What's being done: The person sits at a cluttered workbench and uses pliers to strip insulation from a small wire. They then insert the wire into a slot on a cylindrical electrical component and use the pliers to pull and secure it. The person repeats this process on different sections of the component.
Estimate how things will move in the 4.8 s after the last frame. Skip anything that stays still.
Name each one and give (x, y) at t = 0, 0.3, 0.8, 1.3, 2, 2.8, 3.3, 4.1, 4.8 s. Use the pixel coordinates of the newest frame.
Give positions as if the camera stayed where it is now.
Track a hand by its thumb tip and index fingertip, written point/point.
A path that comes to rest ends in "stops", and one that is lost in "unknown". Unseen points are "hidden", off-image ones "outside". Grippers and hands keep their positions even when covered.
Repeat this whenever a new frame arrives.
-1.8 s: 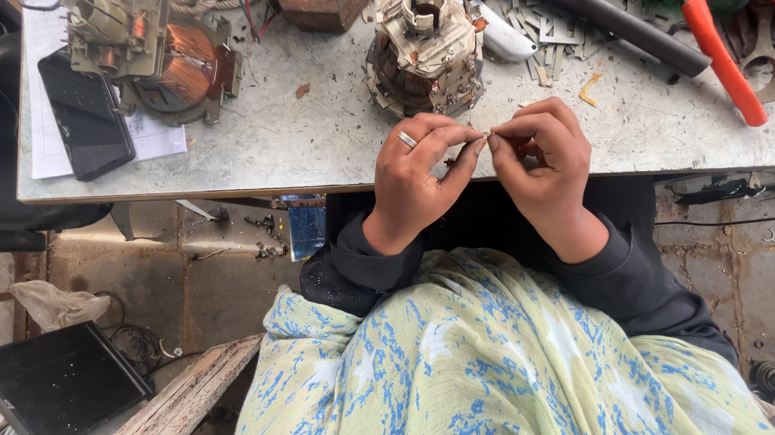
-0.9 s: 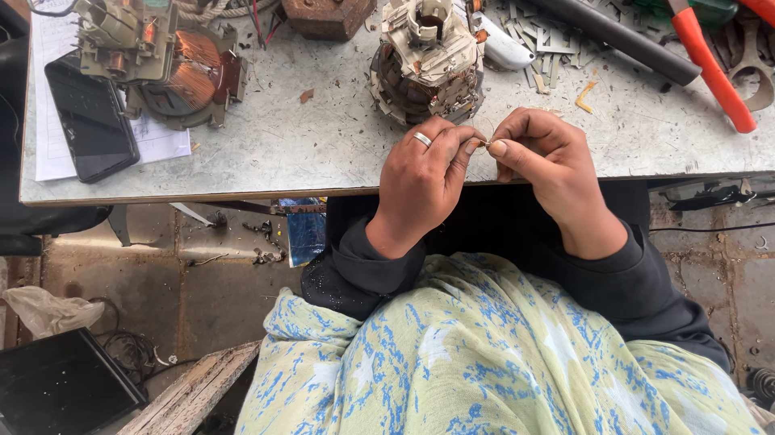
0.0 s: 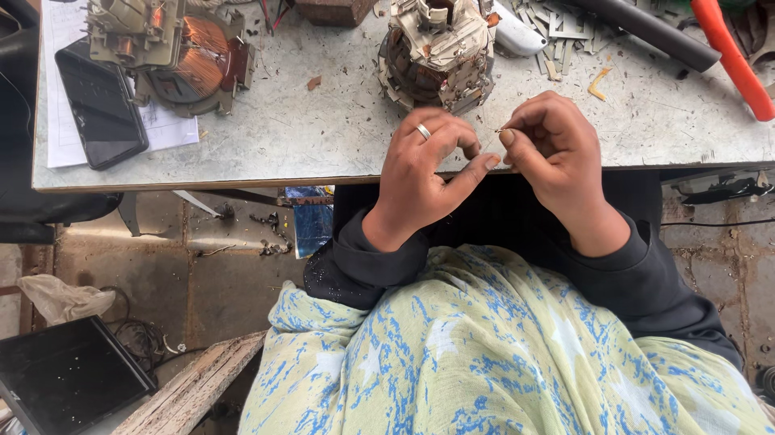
thin copper wire with small parts: (499, 130) (501, 135) (496, 141) (504, 135) (490, 143) (504, 136) (495, 140) (477, 129) (444, 104)
small white insulation scrap: hidden hidden hidden hidden hidden hidden (498, 142) (635, 108) (723, 80)
left hand: (493, 155)/(471, 147) (488, 148)/(486, 135) (478, 136)/(475, 131) (480, 145)/(487, 133) (467, 137)/(474, 133) (488, 150)/(489, 137) (485, 145)/(480, 137) (473, 140)/(470, 129) (439, 132)/(430, 105)
right hand: (507, 135)/(514, 132) (510, 136)/(519, 132) (506, 146)/(514, 143) (518, 137)/(526, 134) (501, 146)/(504, 138) (511, 138)/(519, 133) (503, 146)/(507, 137) (628, 115)/(637, 105) (486, 168)/(496, 154)

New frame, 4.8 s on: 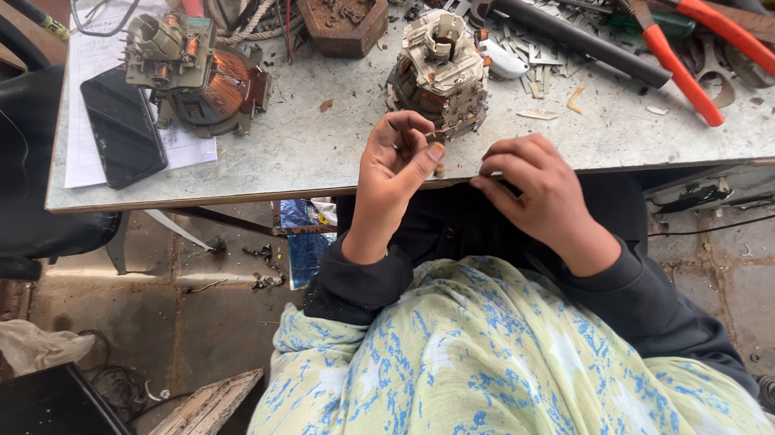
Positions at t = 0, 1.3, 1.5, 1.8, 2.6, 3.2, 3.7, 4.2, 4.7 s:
white plastic cylindrical coil assembly: (438, 73) (438, 73) (438, 73) (446, 70) (433, 63) (471, 62) (490, 53) stops
thin copper wire with small parts: (436, 133) (463, 170) (476, 134) (485, 191) stops
left hand: (438, 149)/(429, 127) (464, 149)/(458, 136) (469, 151)/(472, 126) (471, 150)/(476, 123) (459, 144)/(453, 123) (445, 130)/(436, 130) (441, 130)/(434, 128) (446, 129)/(435, 130) (451, 128)/(434, 128)
right hand: (478, 183)/(486, 170) (486, 185)/(470, 172) (497, 153)/(488, 137) (487, 117)/(484, 95) (484, 115)/(506, 89) (511, 100)/(515, 96) (495, 123)/(487, 110) (480, 129)/(483, 116) (486, 148)/(491, 133)

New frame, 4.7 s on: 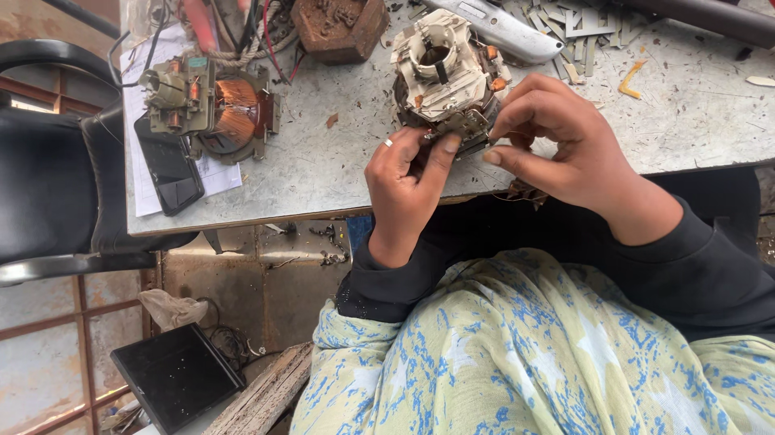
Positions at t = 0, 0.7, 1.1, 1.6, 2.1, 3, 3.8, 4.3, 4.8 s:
left hand: (452, 136)/(436, 135) (452, 141)/(437, 148) (448, 140)/(440, 151) (446, 140)/(443, 147) (451, 141)/(448, 144) (475, 152)/(467, 128) (467, 150)/(458, 128) (456, 150)/(414, 123) (457, 150)/(431, 123)
right hand: (495, 155)/(499, 139) (500, 160)/(487, 154) (505, 135)/(505, 121) (514, 146)/(513, 146) (502, 139)/(519, 143) (511, 135)/(505, 129) (507, 155)/(498, 145) (712, 45)/(710, 25) (730, 77)/(723, 68)

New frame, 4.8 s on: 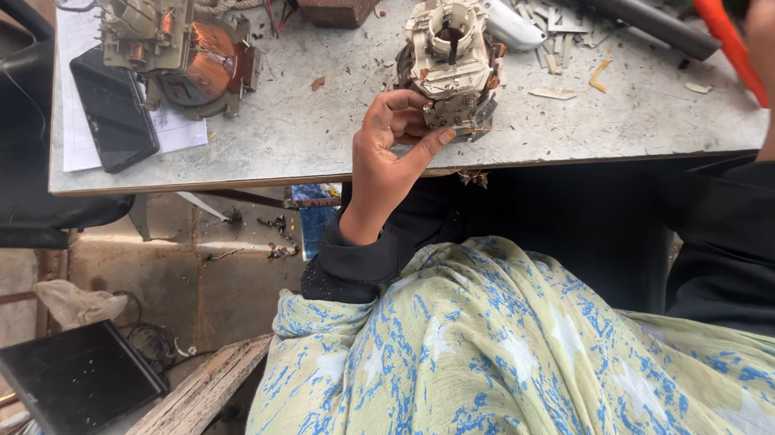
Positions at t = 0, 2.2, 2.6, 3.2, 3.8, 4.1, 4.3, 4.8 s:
white plastic cylindrical coil assembly: (451, 69) (450, 76) (458, 89) (452, 90) (457, 63) (454, 63) (453, 65) (469, 72)
left hand: (448, 132)/(424, 103) (437, 113)/(418, 101) (463, 146)/(451, 141) (459, 158)/(444, 143) (450, 145)/(434, 123) (436, 136)/(420, 128) (440, 136)/(421, 127) (460, 119)/(453, 119)
right hand: (683, 87)/(679, 78) (613, 27)/(633, 11) (597, 80)/(617, 57) (574, 141)/(597, 111) (505, 149)/(502, 126) (481, 139)/(492, 114) (487, 142)/(492, 115) outside

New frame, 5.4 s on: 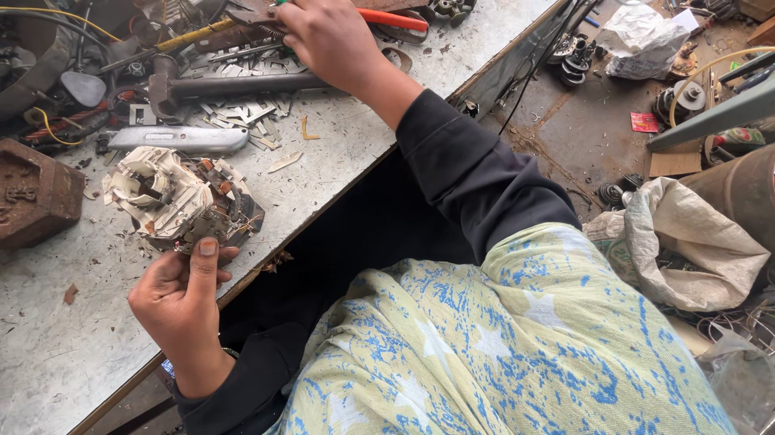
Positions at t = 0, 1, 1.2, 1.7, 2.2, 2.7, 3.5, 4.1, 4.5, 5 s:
white plastic cylindrical coil assembly: (182, 203) (195, 173) (168, 192) (168, 196) (164, 194) (160, 198) (155, 189) (155, 189) (155, 189) (163, 194)
orange-handled cutting pliers: (325, 19) (340, 33) (342, 36) (307, 22) (329, 13) (347, 135) (322, 244) (313, 250) (289, 245) (281, 237)
left hand: (207, 239)/(214, 243) (223, 217)/(229, 222) (201, 237)/(207, 242) (189, 233)/(202, 239) (177, 233)/(193, 238) (175, 235)/(183, 242) (348, 260)/(334, 221) (350, 250)/(336, 218) (140, 268)/(135, 257) (164, 233)/(196, 237)
right hand: (287, 37)/(282, 16) (313, 35)/(316, 30) (320, 28)/(322, 24) (323, 3)/outside outside (354, 134)/(332, 103) (346, 211)/(346, 192) (344, 270)/(313, 218) (351, 237)/(333, 200) (349, 206)/(320, 181)

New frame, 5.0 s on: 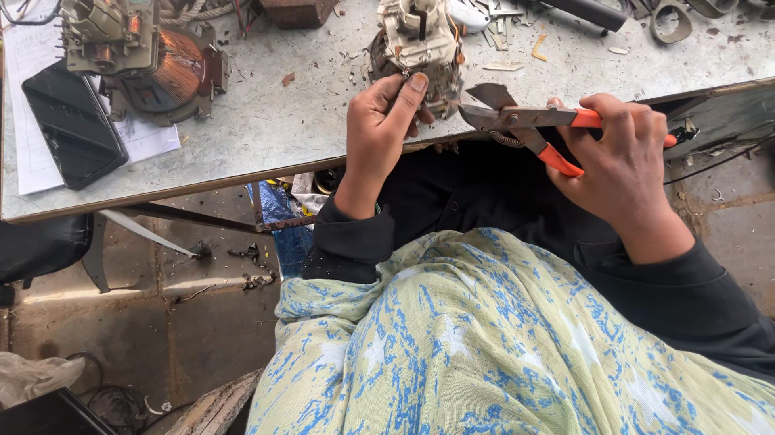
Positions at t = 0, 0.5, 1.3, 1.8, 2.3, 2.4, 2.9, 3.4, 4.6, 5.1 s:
white plastic cylindrical coil assembly: (418, 54) (428, 62) (426, 49) (424, 53) (427, 50) (426, 49) (428, 50) (427, 35) (421, 43) (420, 46)
orange-handled cutting pliers: (545, 127) (537, 119) (534, 124) (552, 137) (541, 138) (538, 138) (538, 167) (528, 160) (513, 161) (499, 157)
left hand: (421, 79)/(427, 102) (419, 86)/(428, 107) (418, 81)/(428, 103) (419, 79)/(431, 100) (428, 80)/(436, 98) (428, 80)/(437, 98) (438, 93)/(444, 96) (458, 103)/(449, 71) (443, 105)/(436, 89) (442, 104)/(434, 89)
right hand: (554, 155)/(554, 114) (548, 140)/(564, 124) (557, 171)/(573, 152) (569, 187)/(573, 154) (558, 194)/(577, 165) (557, 197)/(580, 169) (551, 217)/(539, 153) (542, 217)/(521, 158) (524, 213)/(509, 156) (508, 212)/(493, 150)

